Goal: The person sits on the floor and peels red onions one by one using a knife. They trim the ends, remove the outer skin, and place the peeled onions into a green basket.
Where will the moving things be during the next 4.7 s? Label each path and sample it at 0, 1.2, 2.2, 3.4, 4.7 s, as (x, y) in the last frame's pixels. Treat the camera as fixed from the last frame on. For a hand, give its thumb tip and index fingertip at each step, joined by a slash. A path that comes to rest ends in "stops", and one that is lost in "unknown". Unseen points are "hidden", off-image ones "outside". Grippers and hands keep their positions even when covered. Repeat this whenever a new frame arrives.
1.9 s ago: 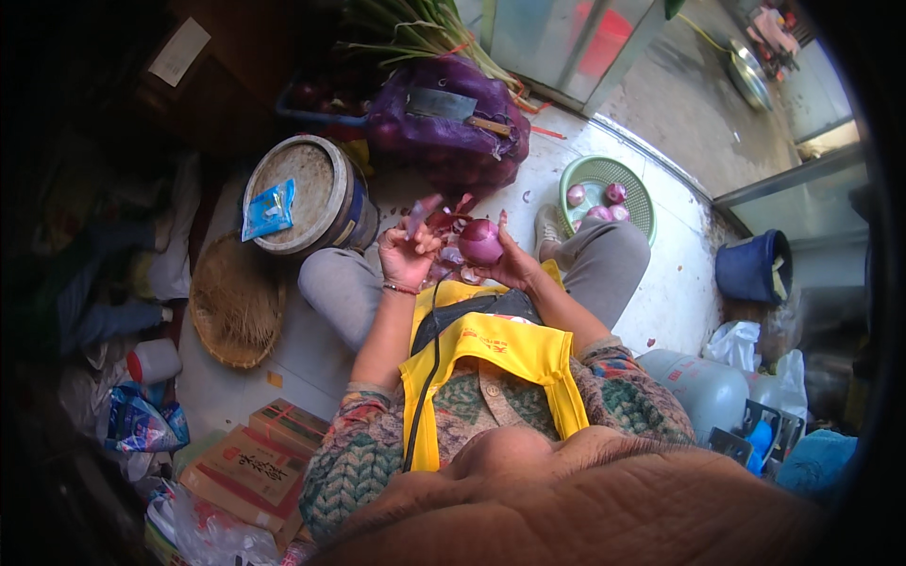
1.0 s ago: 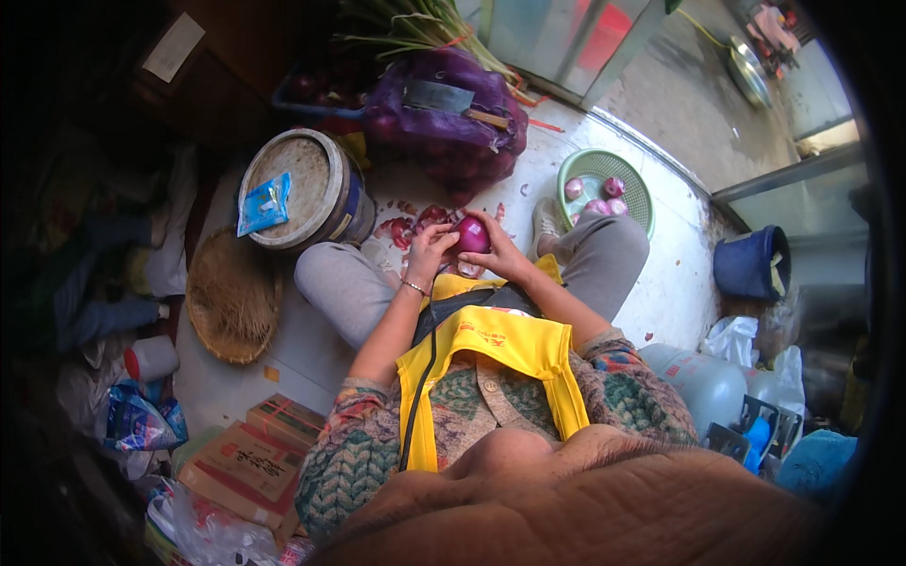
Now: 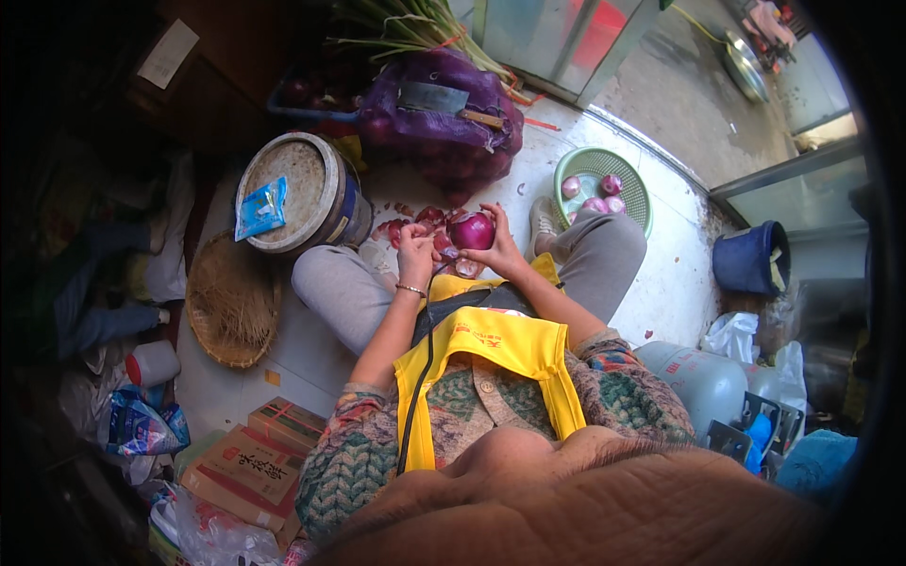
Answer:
left hand: (427, 232)/(432, 236) (428, 234)/(427, 232) (456, 235)/(453, 230) (463, 251)/(451, 239) (452, 231)/(449, 223)
right hand: (460, 255)/(478, 209) (478, 233)/(481, 207) (488, 217)/(463, 222) (482, 219)/(463, 225) (500, 212)/(472, 214)

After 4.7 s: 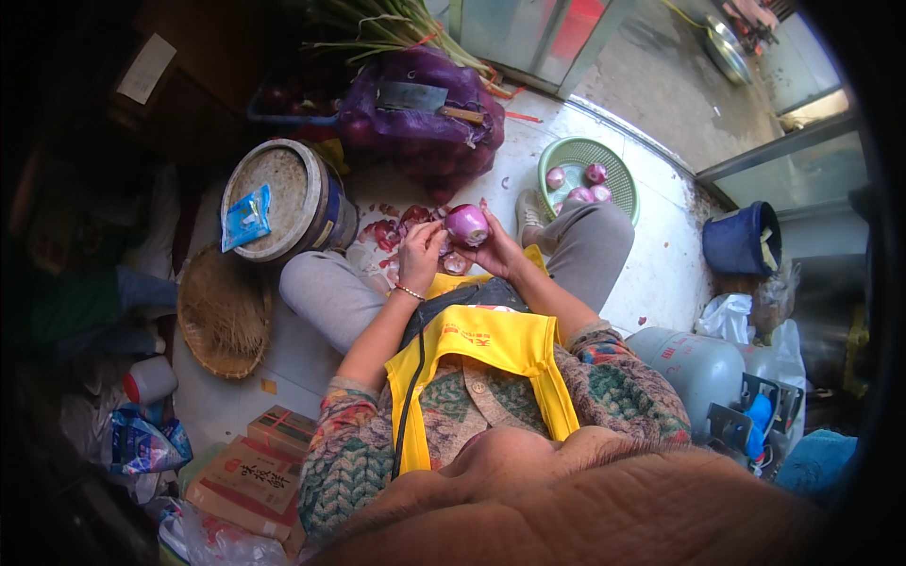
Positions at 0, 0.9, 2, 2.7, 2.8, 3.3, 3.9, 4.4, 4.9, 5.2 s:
red onion: (467, 225) (454, 240) (461, 234) (472, 223) (472, 223) (469, 225) (469, 226) (480, 214) (466, 218) (464, 217)
left hand: (439, 230)/(437, 221) (421, 219)/(420, 221) (418, 226)/(424, 222) (435, 232)/(438, 232) (431, 227)/(433, 229) (449, 234)/(445, 229) (423, 220)/(427, 217) (420, 236)/(414, 228) (466, 228)/(450, 219) (452, 225)/(447, 221)
right hand: (487, 208)/(459, 211) (465, 225)/(451, 221) (472, 222)/(455, 214) (493, 205)/(464, 209) (492, 206)/(463, 208) (484, 211)/(462, 211) (491, 204)/(456, 212) (504, 202)/(465, 207) (492, 205)/(453, 213) (490, 204)/(454, 210)

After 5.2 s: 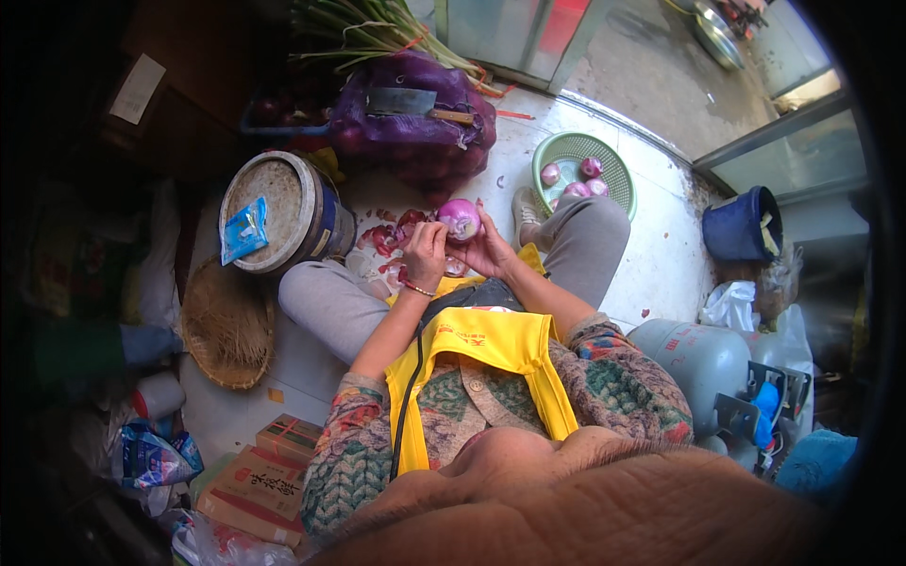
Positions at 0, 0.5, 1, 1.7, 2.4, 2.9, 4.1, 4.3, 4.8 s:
red onion: (457, 219) (470, 217) (526, 186) (555, 198) stops
red onion: hidden hidden hidden hidden (264, 116) (283, 128) (419, 266) (421, 265) (432, 262)
cleaver with wooden handle: (413, 103) (413, 103) (413, 103) (413, 103) (400, 87) (405, 99) (411, 250) (410, 249) (421, 245)
left hand: (445, 227)/(440, 224) (417, 232)/(413, 227) (417, 258)/(411, 250) (325, 155)/(305, 148) (275, 106)/(260, 126) (266, 131)/(284, 118) (444, 258)/(430, 245) stops
right hand: (482, 204)/(446, 213) (496, 203)/(455, 209) (543, 176)/(549, 189) (467, 190)/(464, 171) (461, 133)/(459, 125) (440, 126)/(443, 114) (469, 259)/(450, 244) (470, 258)/(451, 244) (473, 256)/(461, 246)

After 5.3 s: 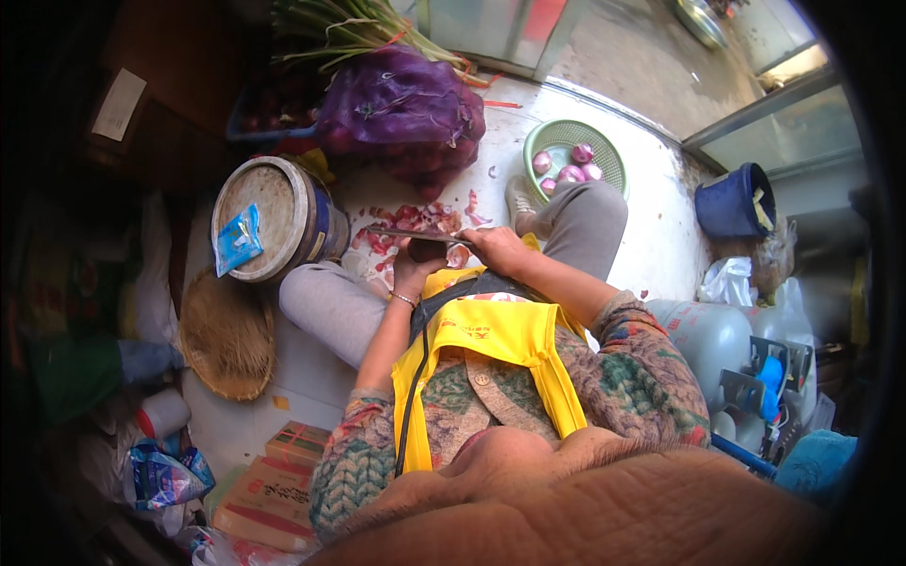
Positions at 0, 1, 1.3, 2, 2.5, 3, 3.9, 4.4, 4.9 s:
red onion: (428, 249) (429, 246) (427, 245) (420, 231) (430, 231) (454, 236) (427, 247) (424, 260) (432, 246)
cleaver with wooden handle: (423, 235) (420, 229) (417, 228) (464, 198) (458, 200) (457, 190) (419, 206) (422, 245) (429, 233)
left hand: (444, 258)/(431, 237) (436, 254)/(434, 233) (434, 254)/(432, 233) (431, 244)/(409, 220) (440, 245)/(417, 219) (453, 254)/(443, 218) (444, 249)/(432, 228) (445, 253)/(432, 235) (449, 255)/(437, 236)
right hand: (472, 247)/(465, 238) (468, 238)/(462, 229) (467, 240)/(462, 231) (485, 226)/(486, 218) (480, 227)/(479, 220) (470, 221)/(471, 219) (468, 229)/(460, 218) (476, 251)/(462, 241) (471, 248)/(473, 243)

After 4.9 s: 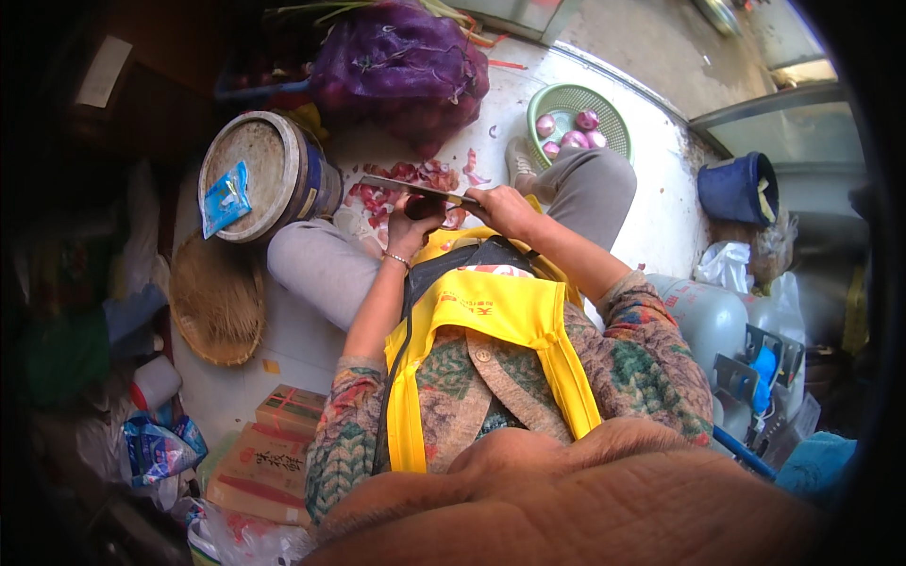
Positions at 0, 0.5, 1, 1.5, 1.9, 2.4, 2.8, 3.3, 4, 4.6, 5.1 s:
red onion: (425, 205) (423, 209) (419, 209) (415, 209) (409, 211) (401, 191) (406, 186) (410, 181) (428, 197) (447, 179) (446, 191)
cleaver with wooden handle: (423, 191) (417, 191) (406, 191) (403, 191) (401, 193) (412, 113) (394, 36) stops
left hand: (442, 215)/(430, 194) (439, 219)/(429, 198) (435, 214)/(427, 201) (425, 211)/(422, 199) (429, 205)/(425, 200) (409, 194)/(401, 182) (399, 186)/(399, 180) (401, 178)/(388, 175) (397, 169)/(397, 171) (427, 176)/(424, 172) (424, 199)/(425, 201)
right hand: (467, 208)/(469, 202) (462, 209)/(465, 201) (458, 212)/(460, 202) (458, 205)/(455, 198) (453, 202)/(449, 192) (454, 136)/(450, 121) (426, 57)/(419, 41) (418, 175)/(417, 161) (423, 218)/(423, 175) (442, 196)/(449, 154) (439, 211)/(444, 169)

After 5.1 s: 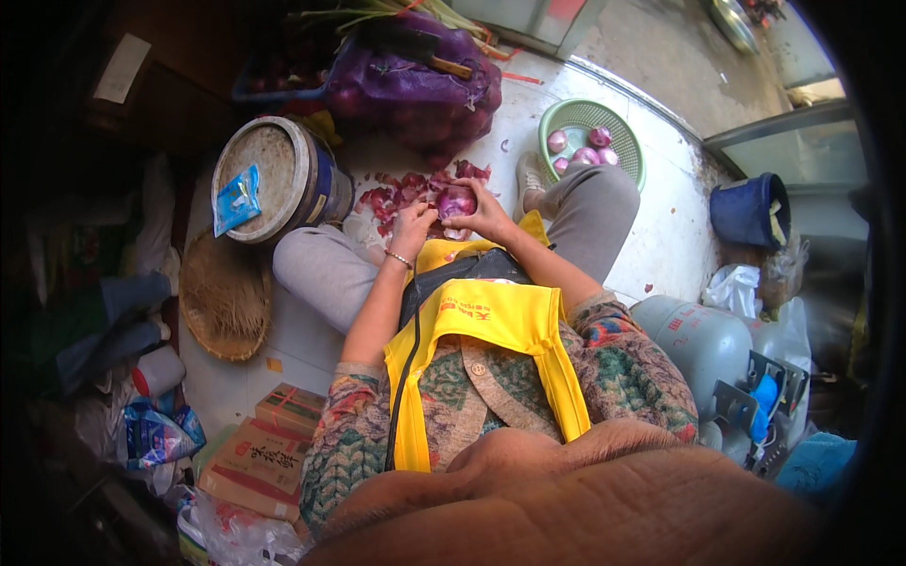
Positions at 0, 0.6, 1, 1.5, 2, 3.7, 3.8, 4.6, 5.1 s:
left hand: (434, 210)/(435, 213) (430, 215)/(430, 225) (436, 191)/(438, 184) (444, 202)/(443, 205) (438, 210)/(437, 210) (436, 201)/(440, 207) (432, 205)/(434, 212) (439, 200)/(449, 199) (435, 205)/(445, 213)
right hand: (446, 223)/(454, 183) (461, 199)/(471, 171) (474, 188)/(465, 175) (456, 204)/(461, 173) (448, 216)/(463, 171) (457, 197)/(472, 166) (466, 185)/(465, 168) (452, 202)/(470, 170) (449, 204)/(467, 167)

